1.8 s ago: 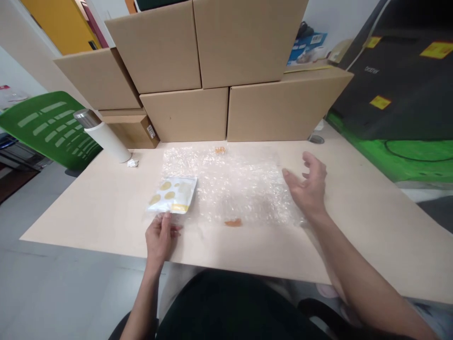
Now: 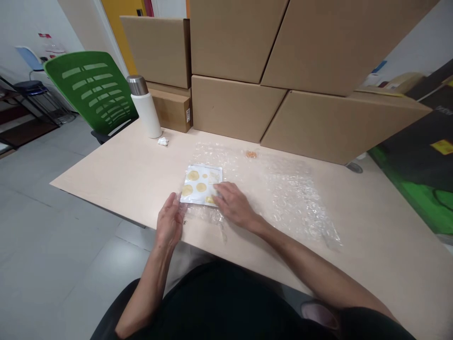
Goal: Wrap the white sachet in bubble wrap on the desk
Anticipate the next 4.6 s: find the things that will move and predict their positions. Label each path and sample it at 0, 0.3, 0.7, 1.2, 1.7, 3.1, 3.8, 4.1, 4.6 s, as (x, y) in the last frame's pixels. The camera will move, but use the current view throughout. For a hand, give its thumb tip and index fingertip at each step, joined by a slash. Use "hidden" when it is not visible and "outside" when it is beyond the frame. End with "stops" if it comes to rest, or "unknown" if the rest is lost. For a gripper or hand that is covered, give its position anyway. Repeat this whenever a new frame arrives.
white sachet with yellow circles: (202, 185) (202, 180) (238, 184) (240, 188) (262, 189) (299, 211) (270, 187) stops
clear bubble wrap sheet: (258, 196) (259, 194) (269, 192) (274, 193) (291, 190) (301, 217) (270, 196) stops
left hand: (178, 200)/(176, 193) (187, 197)/(176, 183) (243, 217)/(258, 204) (251, 225)/(258, 207) (273, 207)/(258, 176) (296, 202)/(298, 178) (259, 181)/(255, 163) (258, 206)/(259, 170) (249, 206)/(258, 173)
right hand: (214, 197)/(210, 191) (207, 200)/(201, 198) (248, 199)/(241, 208) (255, 196)/(253, 206) (270, 197)/(256, 195) (310, 204)/(297, 197) (283, 182)/(289, 167) (282, 214)/(285, 178) (280, 213)/(283, 178)

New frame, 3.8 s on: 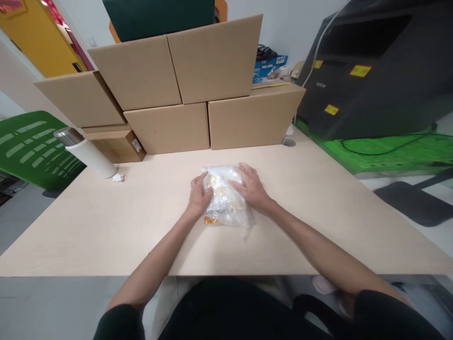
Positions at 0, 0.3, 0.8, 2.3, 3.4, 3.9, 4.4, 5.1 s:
white sachet with yellow circles: (224, 190) (224, 191) (226, 191) (198, 181) (207, 198) (180, 191) (176, 202) (183, 209)
clear bubble wrap sheet: (226, 197) (226, 199) (227, 196) (221, 186) (228, 204) (227, 205) (224, 201) (230, 198)
left hand: (212, 188)/(206, 173) (218, 211)/(212, 178) (214, 213)/(213, 180) (177, 184)/(174, 179) (183, 198)/(178, 211) (162, 192)/(158, 199) (161, 209)/(155, 219) (170, 221)/(166, 230)
right hand: (230, 182)/(234, 167) (238, 211)/(235, 176) (239, 211)/(233, 178) (264, 171)/(271, 165) (284, 164)/(283, 164) (271, 176)/(275, 166) (260, 178)/(266, 163) (195, 209)/(198, 199)

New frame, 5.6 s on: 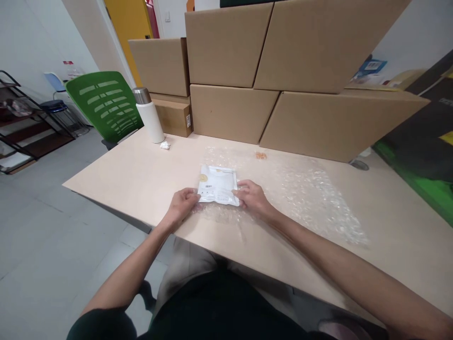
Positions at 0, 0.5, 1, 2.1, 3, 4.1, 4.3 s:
white sachet with yellow circles: (218, 186) (235, 190) (250, 185) (298, 186) (303, 201) (274, 179) (276, 178)
clear bubble wrap sheet: (275, 195) (281, 194) (282, 191) (303, 185) (311, 212) (276, 188) (278, 187)
left hand: (202, 195)/(198, 192) (227, 181)/(236, 182) (270, 212)/(266, 202) (311, 207)/(317, 199) (271, 154)/(289, 177) (266, 173)/(257, 163) (268, 173)/(259, 162)
right hand: (234, 191)/(235, 187) (241, 183)/(230, 184) (273, 191)/(266, 186) (331, 194)/(324, 192) (325, 193)/(319, 192) (295, 176)/(294, 173) (295, 174)/(292, 167)

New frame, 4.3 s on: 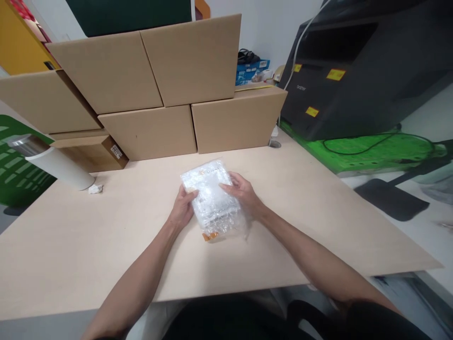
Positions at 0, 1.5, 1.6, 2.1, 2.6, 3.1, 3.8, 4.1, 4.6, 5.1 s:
left hand: (200, 191)/(194, 180) (211, 203)/(200, 180) (213, 212)/(202, 181) (211, 214)/(204, 181) (209, 222)/(211, 191) (202, 221)/(199, 181) (199, 219)/(197, 182) (204, 217)/(196, 176) (214, 208)/(220, 194) (189, 186)/(192, 171)
right hand: (222, 184)/(222, 175) (222, 192)/(216, 182) (221, 195)/(211, 188) (218, 218)/(211, 187) (222, 222)/(212, 187) (225, 220)/(216, 184) (228, 215)/(217, 183) (230, 201)/(222, 175) (230, 192)/(226, 178) (225, 189)/(224, 183)

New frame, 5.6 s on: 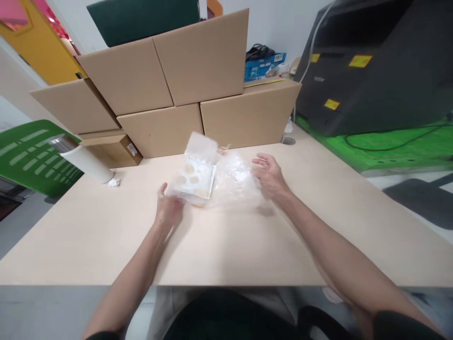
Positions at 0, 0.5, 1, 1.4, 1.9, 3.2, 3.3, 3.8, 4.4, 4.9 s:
white sachet with yellow circles: (195, 180) (199, 187) (199, 192) (199, 196) (191, 200) (161, 201) (159, 198) (199, 190) (197, 195) (236, 176)
clear bubble wrap sheet: (218, 178) (206, 174) (212, 188) (211, 189) (214, 191) (207, 188) (206, 190) (216, 183) (218, 184) (236, 172)
left hand: (180, 193)/(170, 180) (155, 198)/(144, 194) (173, 202)/(171, 195) (182, 213)/(180, 210) (176, 200)/(174, 205) (152, 199)/(147, 203) (149, 190)/(151, 197) (203, 188)/(208, 197) (175, 185)/(174, 182) (245, 191)/(248, 178)
right hand: (251, 172)/(256, 155) (259, 170)/(261, 156) (271, 164)/(270, 156) (247, 174)/(256, 162) (251, 179)/(253, 173) (160, 205)/(163, 209) (162, 200)/(163, 205) (210, 193)/(210, 194) (201, 182)/(205, 194) (245, 181)/(244, 182)

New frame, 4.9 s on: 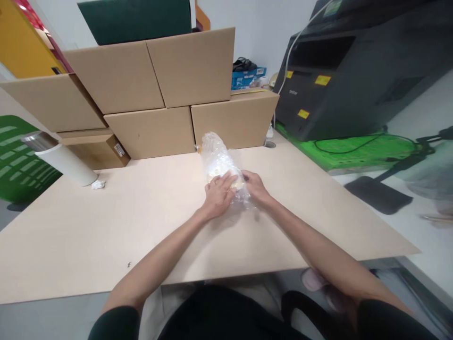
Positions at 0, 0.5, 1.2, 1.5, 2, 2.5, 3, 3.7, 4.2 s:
white sachet with yellow circles: (225, 176) (225, 175) (227, 177) (233, 186) (223, 196) (217, 193) (216, 195) (217, 190) (216, 191)
clear bubble wrap sheet: (225, 172) (228, 172) (231, 175) (235, 184) (228, 208) (220, 201) (218, 202) (219, 198) (217, 197)
left hand: (234, 189)/(236, 177) (240, 197)/(243, 188) (236, 193)/(238, 179) (233, 192)/(212, 156) (215, 196)/(210, 180) (206, 186)/(196, 168) (217, 208)/(209, 181) (210, 211)/(205, 177) (206, 212)/(201, 177)
right hand: (234, 180)/(233, 181) (228, 155)/(228, 161) (231, 152)/(239, 157) (232, 156)/(234, 151) (224, 185)/(221, 151) (214, 173)/(224, 163) (213, 183)/(217, 164) (225, 211)/(224, 177) (230, 214)/(223, 180)

